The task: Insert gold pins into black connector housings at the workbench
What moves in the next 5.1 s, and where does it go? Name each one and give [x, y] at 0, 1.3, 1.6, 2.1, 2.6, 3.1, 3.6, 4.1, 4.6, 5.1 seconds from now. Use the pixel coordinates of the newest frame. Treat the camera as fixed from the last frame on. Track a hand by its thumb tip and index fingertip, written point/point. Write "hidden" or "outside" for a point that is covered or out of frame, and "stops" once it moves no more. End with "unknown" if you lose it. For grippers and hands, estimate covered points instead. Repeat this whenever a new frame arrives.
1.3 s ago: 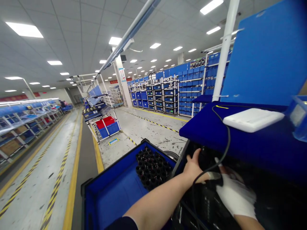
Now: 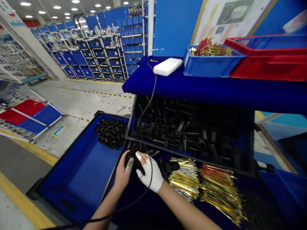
bunch of black connector housings: [134, 157] [132, 164] [136, 168] stops
handful of black connector housings: hidden hidden [148, 126] [149, 125] [149, 128] [132, 150] [142, 159] stops
right hand: [140, 172]/[136, 155] [138, 167]/[135, 153] [154, 138]/[151, 128] [151, 134]/[151, 123] [153, 126]/[151, 127] [134, 154]/[130, 145] [168, 175]/[162, 163] [157, 162]/[152, 150] [167, 208]/[159, 201] outside/[159, 226]

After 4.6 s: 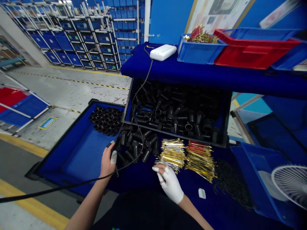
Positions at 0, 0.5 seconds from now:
left hand: [116, 153]/[115, 144] [128, 165]/[124, 152]
right hand: [159, 173]/[153, 169] [158, 190]/[152, 187]

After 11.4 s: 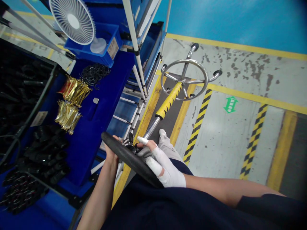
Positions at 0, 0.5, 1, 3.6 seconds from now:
wheeled stool with round black seat: [133, 160] [137, 154] [140, 146] [143, 136]
right hand: [147, 159]/[139, 139] [150, 151]/[142, 147] [147, 134]/[148, 130] [154, 121]/[156, 121]

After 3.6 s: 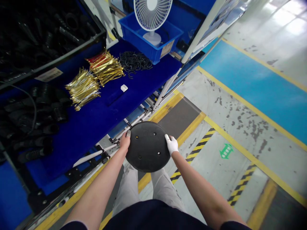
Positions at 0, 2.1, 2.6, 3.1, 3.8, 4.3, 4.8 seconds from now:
wheeled stool with round black seat: [148, 147] hidden [153, 148] [153, 148] [152, 147] [157, 138] [157, 138]
left hand: [130, 132]/[130, 133] [99, 160]/[101, 152] [86, 141]/[86, 132] [87, 141]/[87, 131] [88, 141]/[86, 131] [88, 140]/[86, 130] [90, 138]/[90, 129]

